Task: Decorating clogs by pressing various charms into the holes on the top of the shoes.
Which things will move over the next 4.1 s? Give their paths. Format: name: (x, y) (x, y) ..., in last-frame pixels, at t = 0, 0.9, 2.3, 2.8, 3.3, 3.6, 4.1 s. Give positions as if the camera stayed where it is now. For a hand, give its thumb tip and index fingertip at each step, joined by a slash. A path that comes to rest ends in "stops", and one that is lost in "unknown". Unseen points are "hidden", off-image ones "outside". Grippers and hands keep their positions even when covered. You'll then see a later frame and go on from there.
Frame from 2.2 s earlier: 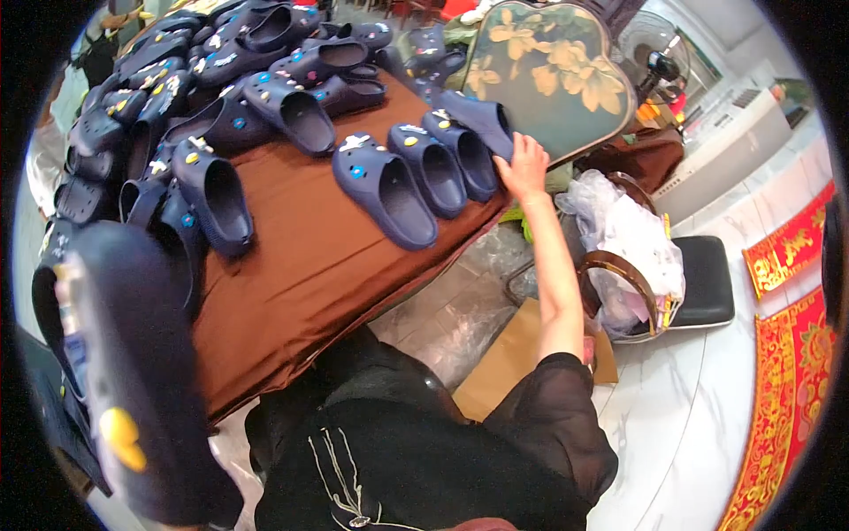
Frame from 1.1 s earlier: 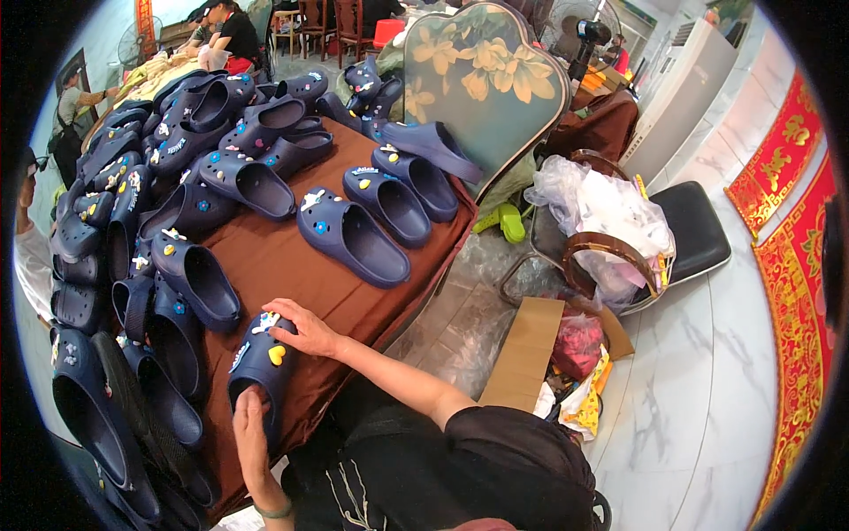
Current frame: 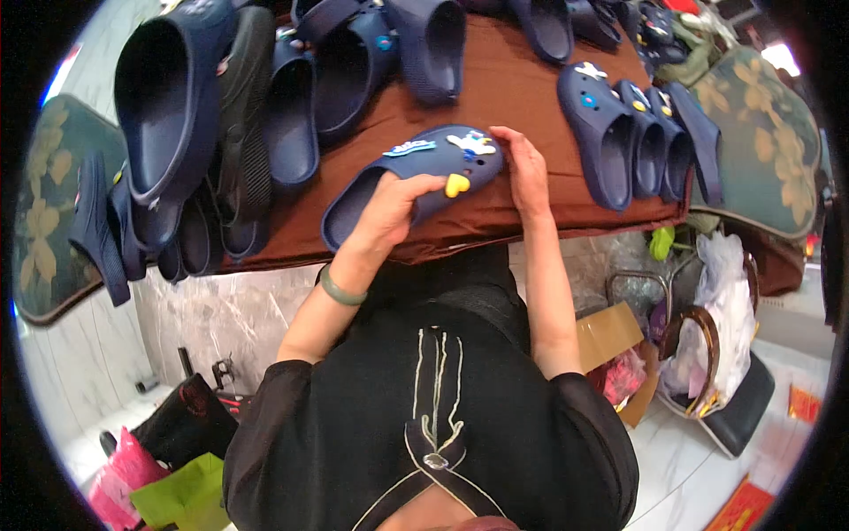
navy clog: (411, 183) (398, 191) (375, 207) (402, 198) (405, 193) (398, 188) (383, 181)
blue and white lettering charm: (409, 147) (409, 147) (383, 161) (391, 150) (474, 98) (508, 135) (515, 149)
yellow heart charm: (456, 185) (456, 185) (456, 185) (456, 185) (456, 185) (456, 185) (423, 178)
left hand: (440, 177)/(446, 151) (431, 188)/(439, 161) (424, 198)/(421, 168) (421, 193)/(422, 166) (425, 177)/(438, 180) (412, 162)/(424, 172) (381, 164)/(389, 164)
right hand: (513, 135)/(490, 130) (451, 139)/(463, 138) (400, 160)/(397, 157) (402, 146)/(408, 148) (484, 104)/(474, 111) (510, 137)/(515, 129) (417, 192)/(418, 160)

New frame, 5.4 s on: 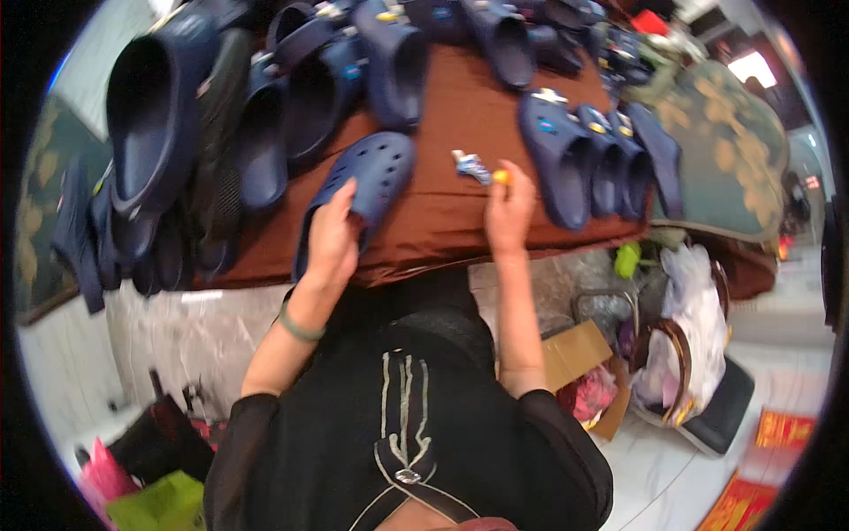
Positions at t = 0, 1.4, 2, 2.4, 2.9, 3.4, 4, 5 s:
navy clog: (356, 199) (355, 211) (356, 213) (353, 210) (360, 212) (358, 210) (359, 212) (346, 222)
white and blue cartoon charm: (462, 161) (433, 152) (400, 162) (398, 162) (415, 169) stops
blue and white lettering charm: (475, 170) (475, 170) (475, 170) (475, 170) (475, 170) (475, 170) (472, 162) (349, 184)
left hand: (347, 185)/(360, 188) (380, 209)/(379, 182) (383, 213)/(387, 186) (381, 204)/(389, 180) (389, 219)/(393, 188) (382, 209)/(391, 184) (385, 214)/(391, 185) (388, 218)/(390, 186)
right hand: (497, 178)/(503, 164) (449, 157)/(443, 146) (428, 165)/(416, 159) (425, 169)/(418, 157) (415, 172)/(412, 151) (506, 161)/(507, 154) (493, 168)/(493, 160) (390, 180)/(372, 176)

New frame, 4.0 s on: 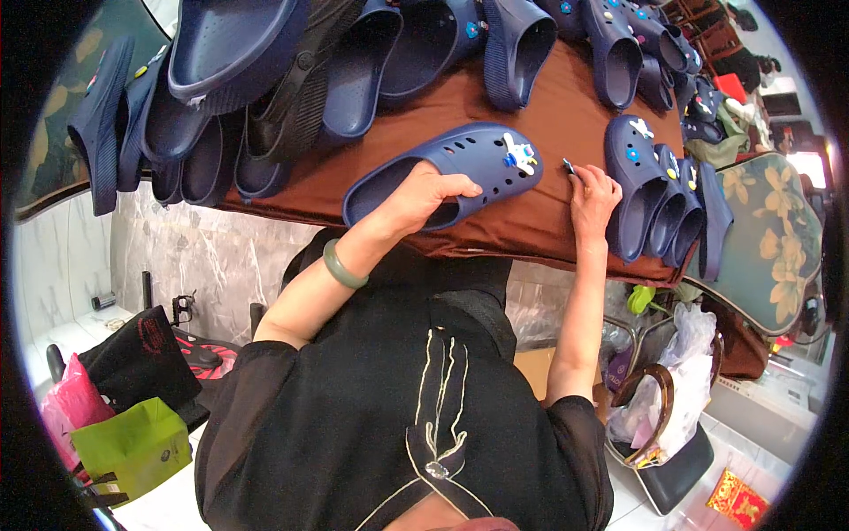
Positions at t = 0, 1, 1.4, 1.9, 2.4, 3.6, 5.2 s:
navy clog: (444, 175) (428, 181) (429, 179) (444, 175) (447, 174) (443, 175) (699, 200)
blue and white lettering charm: (568, 167) (454, 146) (452, 147) (462, 139) stops
yellow heart charm: (587, 193) (587, 193) (587, 193) (585, 194) (561, 206) (491, 184) (724, 184)
left hand: (475, 188)/(485, 159) (477, 193)/(487, 160) (476, 188)/(484, 167) (472, 180)/(487, 167) (474, 173)/(486, 160) (472, 172)/(478, 177) (467, 249)/(474, 247)
right hand: (575, 176)/(577, 168) (489, 155)/(473, 145) (482, 167)/(471, 150) (591, 189)/(594, 180) (560, 207)/(564, 201) (492, 215)/(496, 188) (713, 206)/(717, 207)

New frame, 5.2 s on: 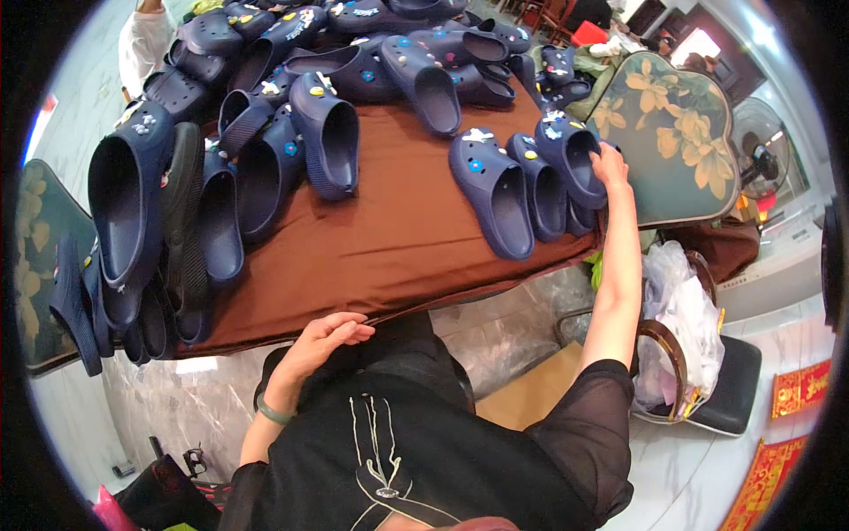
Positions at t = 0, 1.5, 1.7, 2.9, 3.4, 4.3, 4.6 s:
navy clog: (130, 199) (150, 185) (188, 195) (334, 263) (308, 279) (303, 282) (303, 286)
white cartoon charm: (130, 112) (130, 112) (130, 112) (130, 112) (365, 223) (385, 192) (393, 202)
left hand: (355, 324)/(368, 320) (276, 339)/(294, 334) (262, 327)/(283, 323) (302, 287)/(310, 283) (343, 263)/(349, 247) stops
right hand: (592, 151)/(599, 148) (185, 193)/(203, 199) (231, 200)/(216, 172) (405, 215)/(401, 196) (365, 236)/(357, 207) (408, 177)/(396, 181) (408, 200)/(413, 187)

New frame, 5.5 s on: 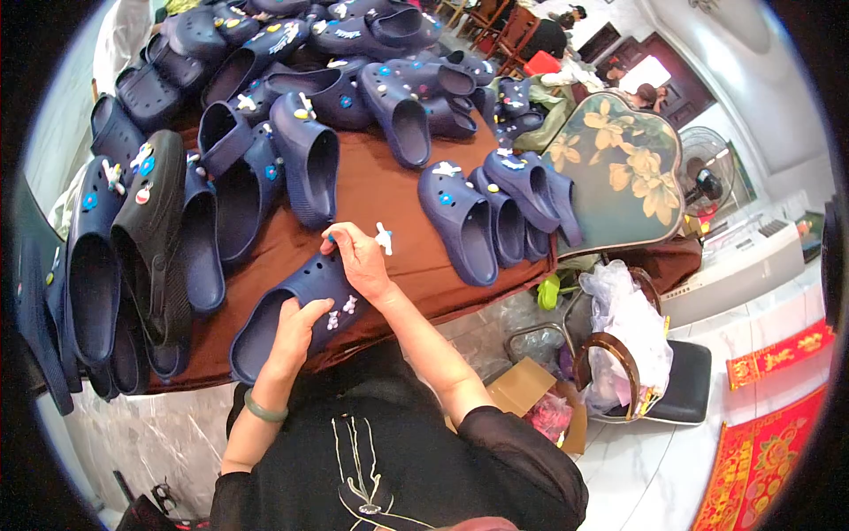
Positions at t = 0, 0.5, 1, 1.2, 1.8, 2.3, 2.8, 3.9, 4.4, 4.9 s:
navy clog: (299, 316) (297, 296) (298, 294) (299, 295) (299, 291) (293, 299) stops
white cartoon charm: (383, 238) (383, 238) (383, 238) (383, 238) (383, 238) (383, 238) (383, 238) (383, 238) (380, 237) (367, 228)
blue flower charm: (330, 239) (377, 295) hidden hidden hidden (385, 281) hidden hidden hidden hidden
small white bear charm: (350, 305) (350, 305) (339, 292) (339, 293) (340, 288) (379, 260) hidden hidden hidden hidden
small white bear charm: (333, 320) (333, 320) (333, 320) (333, 320) (333, 320) (333, 320) (333, 320) (411, 232) hidden hidden
left hand: (329, 303)/(332, 290) (317, 281)/(323, 273) (314, 284)/(319, 277) (311, 284)/(317, 277) (309, 281)/(318, 281) (305, 279)/(312, 275) (305, 278)/(315, 278) (310, 276)/(317, 271) (309, 283)/(320, 278) (309, 275)/(320, 266)
right hand: (333, 233)/(325, 238) (350, 290)/(359, 279) (333, 297)/(344, 280) (330, 295)/(348, 284) (334, 292)/(335, 273) (389, 250)/(374, 257) (322, 332)/(319, 293) (409, 232)/(415, 223) (380, 243)/(389, 235) (373, 238)/(371, 225)

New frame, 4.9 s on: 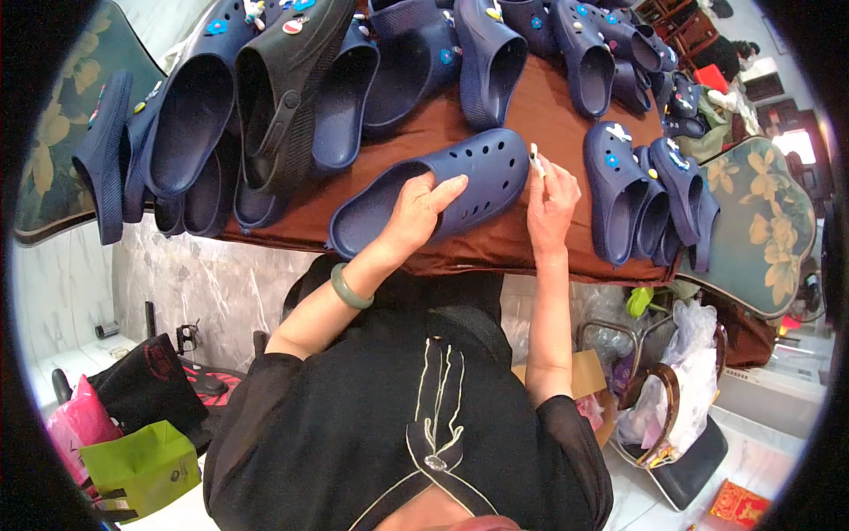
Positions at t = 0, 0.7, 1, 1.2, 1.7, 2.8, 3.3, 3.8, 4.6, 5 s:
white cartoon charm: (536, 158) (505, 170) (505, 164) (513, 160) (526, 160) (495, 155) (502, 161) (510, 170) stops
left hand: (463, 179)/(473, 175) (466, 191)/(471, 186) (469, 186)/(476, 182) (469, 188)/(475, 182) (472, 185)/(476, 182) (468, 184)/(472, 185) (469, 189)/(475, 181) (475, 195)/(476, 184) (475, 195)/(481, 182) (467, 196)/(474, 188)
right hand: (534, 171)/(538, 157) (512, 186)/(516, 162) (525, 177)/(517, 161) (527, 173)/(522, 161) (532, 170)/(523, 165) (524, 170)/(510, 143) (538, 178)/(511, 153) (522, 157)/(529, 154) (517, 155)/(516, 137) (587, 191)/(586, 188)

